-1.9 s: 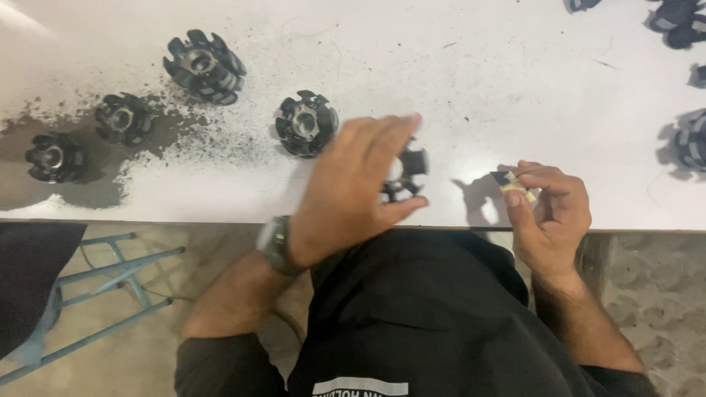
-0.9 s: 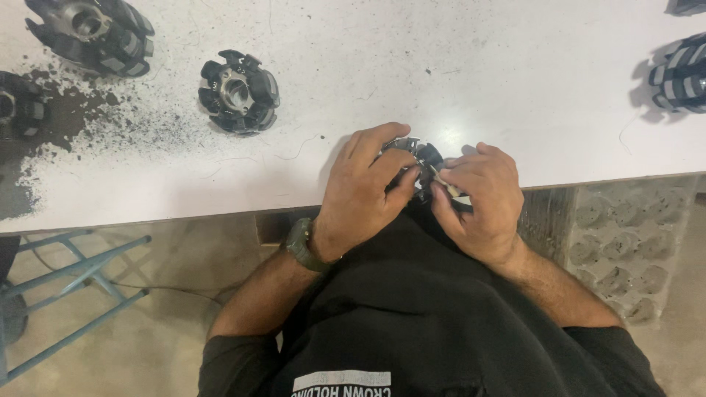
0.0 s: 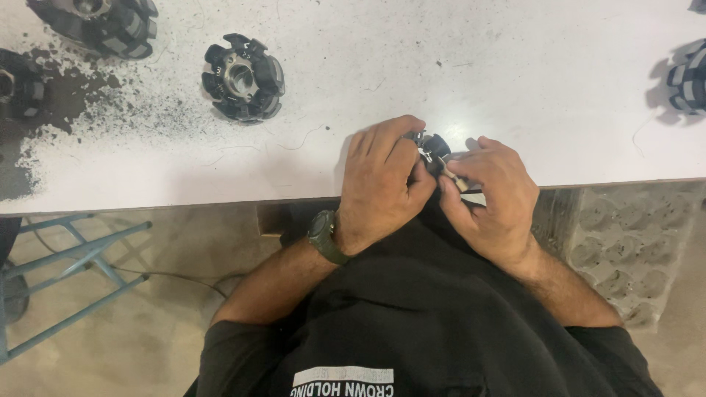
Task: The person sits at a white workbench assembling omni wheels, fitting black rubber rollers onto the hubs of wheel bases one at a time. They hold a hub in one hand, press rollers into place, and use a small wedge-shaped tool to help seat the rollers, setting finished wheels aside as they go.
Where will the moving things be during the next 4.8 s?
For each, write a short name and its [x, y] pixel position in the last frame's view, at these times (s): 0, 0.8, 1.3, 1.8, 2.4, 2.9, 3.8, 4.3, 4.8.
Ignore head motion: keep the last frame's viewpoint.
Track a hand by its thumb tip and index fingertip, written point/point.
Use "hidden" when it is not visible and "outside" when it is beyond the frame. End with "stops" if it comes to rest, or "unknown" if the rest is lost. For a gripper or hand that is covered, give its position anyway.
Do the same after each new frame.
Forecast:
small blade tool with taped handle: [453, 176] [451, 177] [452, 177] [451, 178] [449, 178] [455, 179] [470, 165] [456, 160] [451, 157]
left hand: [419, 166]/[415, 157] [427, 169]/[422, 158] [417, 165]/[411, 159] [420, 173]/[414, 153] [426, 169]/[419, 159] [416, 163]/[410, 157] [399, 157]/[386, 146] [408, 155]/[404, 141] [393, 156]/[400, 146]
right hand: [443, 175]/[454, 163] [441, 174]/[451, 164] [442, 175]/[453, 165] [441, 174]/[450, 165] [438, 175]/[446, 165] [444, 176]/[455, 166] [459, 164]/[471, 155] [441, 155]/[453, 147] [439, 154]/[447, 144]

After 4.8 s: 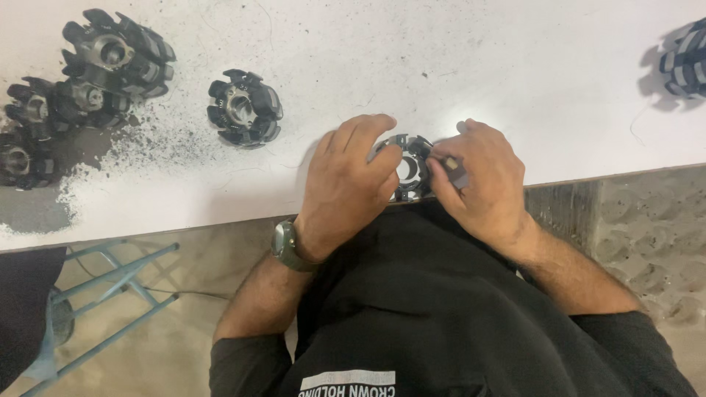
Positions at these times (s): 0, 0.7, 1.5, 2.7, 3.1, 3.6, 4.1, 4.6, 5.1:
small blade tool with taped handle: [446, 161] [441, 176] [433, 177] [452, 150] [439, 160] [432, 165] [426, 178] stops
black wheel hub with metal center: [404, 168] [412, 170] [419, 169] [567, 55] stops
black wheel hub with metal center: [243, 107] [243, 107] [243, 107] [396, 164] [389, 160] [388, 165] [389, 165] [390, 164] [392, 159]
left hand: [389, 165]/[394, 155] [398, 164]/[396, 154] [400, 181]/[399, 164] [424, 188]/[388, 151] [383, 175]/[378, 167] [399, 175]/[387, 150] [389, 167]/[385, 158] [396, 163]/[387, 156] [387, 161]/[383, 156]
right hand: [434, 159]/[440, 149] [430, 171]/[435, 162] [428, 172]/[427, 167] [452, 156]/[464, 143] [431, 157]/[434, 145] [425, 166]/[428, 154] [419, 177]/[420, 166] stops

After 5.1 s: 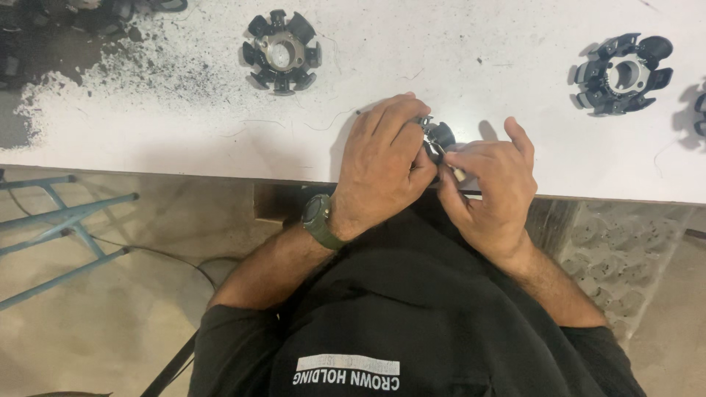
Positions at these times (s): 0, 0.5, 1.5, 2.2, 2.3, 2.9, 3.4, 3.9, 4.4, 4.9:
small blade tool with taped handle: [453, 170] [474, 158] [459, 156] [460, 157] [461, 158] [458, 152] [457, 158] [441, 169] [439, 173] [431, 160]
black wheel hub with metal center: [424, 146] [419, 150] [420, 152] [420, 158] [419, 157] [417, 158] [419, 159] stops
left hand: [416, 147]/[416, 140] [407, 138]/[393, 127] [417, 149]/[408, 124] [422, 138]/[421, 130] [411, 143]/[412, 134] [412, 147]/[415, 137] [415, 147]/[418, 133] [401, 156]/[403, 142] [399, 160]/[401, 152] [403, 155]/[403, 149]
right hand: [446, 167]/[452, 158] [465, 159]/[477, 151] [448, 153]/[460, 142] [446, 154]/[458, 144] [445, 154]/[458, 144] [443, 152]/[454, 140] [443, 157]/[455, 146] [430, 168]/[440, 162] [429, 168]/[436, 166] [431, 166]/[433, 165]

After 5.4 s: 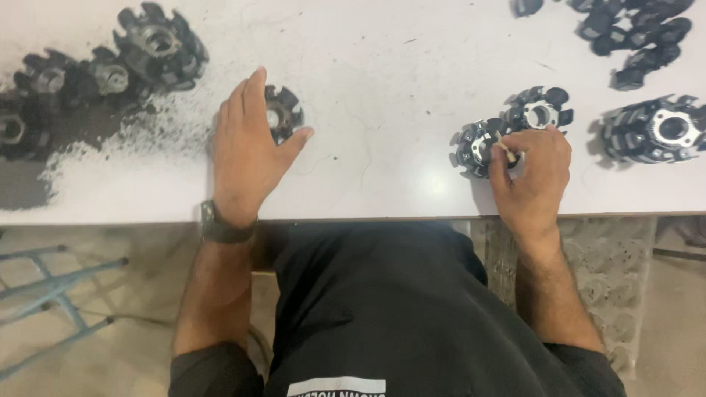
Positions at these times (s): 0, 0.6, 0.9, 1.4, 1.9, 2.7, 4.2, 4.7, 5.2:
small blade tool with taped handle: [507, 153] [430, 181] [412, 183] [412, 194] [414, 197] [415, 195] [418, 186] [410, 195] [410, 191]
black wheel hub with metal center: [484, 148] [518, 128] stops
black wheel hub with metal center: [275, 115] [380, 179] [376, 183] [383, 184] [383, 183] [385, 181] [384, 189] stops
left hand: [310, 133]/[256, 68] [393, 197]/[375, 180] [356, 193]/[348, 182] [383, 185]/[380, 172] [383, 184]/[382, 174] [383, 183]/[379, 173] [377, 187]/[379, 173] [378, 177]/[376, 164] [376, 182]/[374, 167]
right hand: [495, 148]/[503, 146] [430, 186]/[440, 176] [406, 187]/[412, 172] [407, 196]/[414, 184] [405, 195]/[409, 185] [405, 193]/[410, 182] [406, 184]/[413, 172] [402, 195]/[406, 186] [404, 191]/[406, 183]

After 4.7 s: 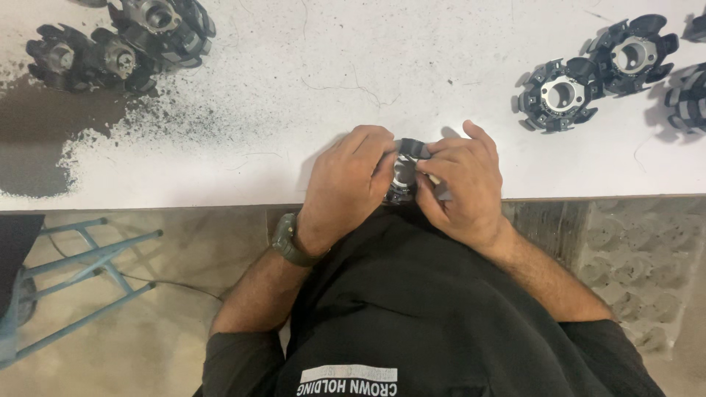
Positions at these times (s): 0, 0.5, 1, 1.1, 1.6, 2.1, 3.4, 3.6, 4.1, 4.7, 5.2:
small blade tool with taped handle: [429, 175] [429, 171] [430, 176] [429, 176] [425, 171] [524, 147] outside outside outside outside outside
black wheel hub with metal center: [404, 172] [406, 170] [405, 169] [405, 170] [403, 169] [417, 153] [698, 43] [701, 68] outside outside outside
left hand: [393, 156]/[390, 143] [391, 162]/[388, 146] [390, 164]/[384, 158] [390, 165]/[384, 157] [368, 156]/[364, 148] [442, 193]/[443, 114] [671, 98]/outside [671, 136]/outside outside outside outside
right hand: [421, 174]/[424, 166] [422, 170]/[424, 163] [423, 171]/[425, 167] [423, 170]/[424, 166] [418, 171]/[418, 162] [520, 158]/[544, 146] outside outside outside outside outside

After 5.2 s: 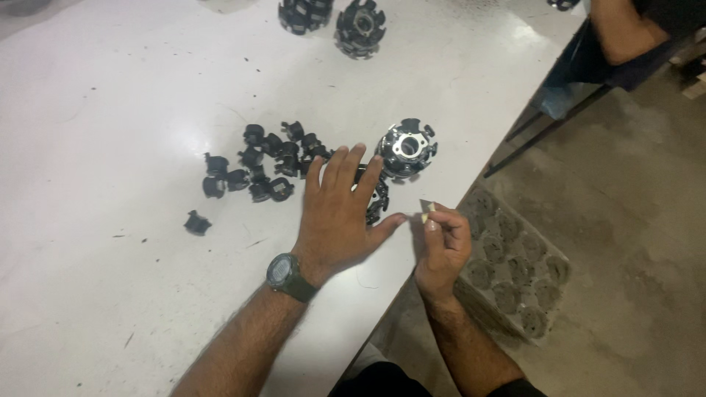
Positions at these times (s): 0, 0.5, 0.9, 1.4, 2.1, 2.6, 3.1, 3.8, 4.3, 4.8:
small blade tool with taped handle: [427, 211] [420, 213] [424, 207] [428, 199] [422, 195] [429, 186] [338, 223] [268, 305] [272, 323] [276, 334]
black wheel hub with metal center: [364, 194] [359, 178] stops
pile of small black rollers: [265, 163] [264, 159] [234, 149] [253, 131] [262, 94] [255, 117] stops
left hand: [395, 212]/[372, 157] [323, 167]/[328, 140] [299, 134]/[299, 108] [281, 177]/[218, 124] [334, 118]/[333, 86] [261, 287]/[235, 251] outside outside outside outside
right hand: [432, 224]/[434, 216] [426, 224]/[426, 217] [430, 217]/[430, 211] [435, 210]/[436, 208] [429, 206]/[430, 205] [428, 200]/[434, 188] [352, 238]/[346, 228] [284, 314]/[277, 305] [283, 336]/[277, 326] [279, 339]/[276, 329]

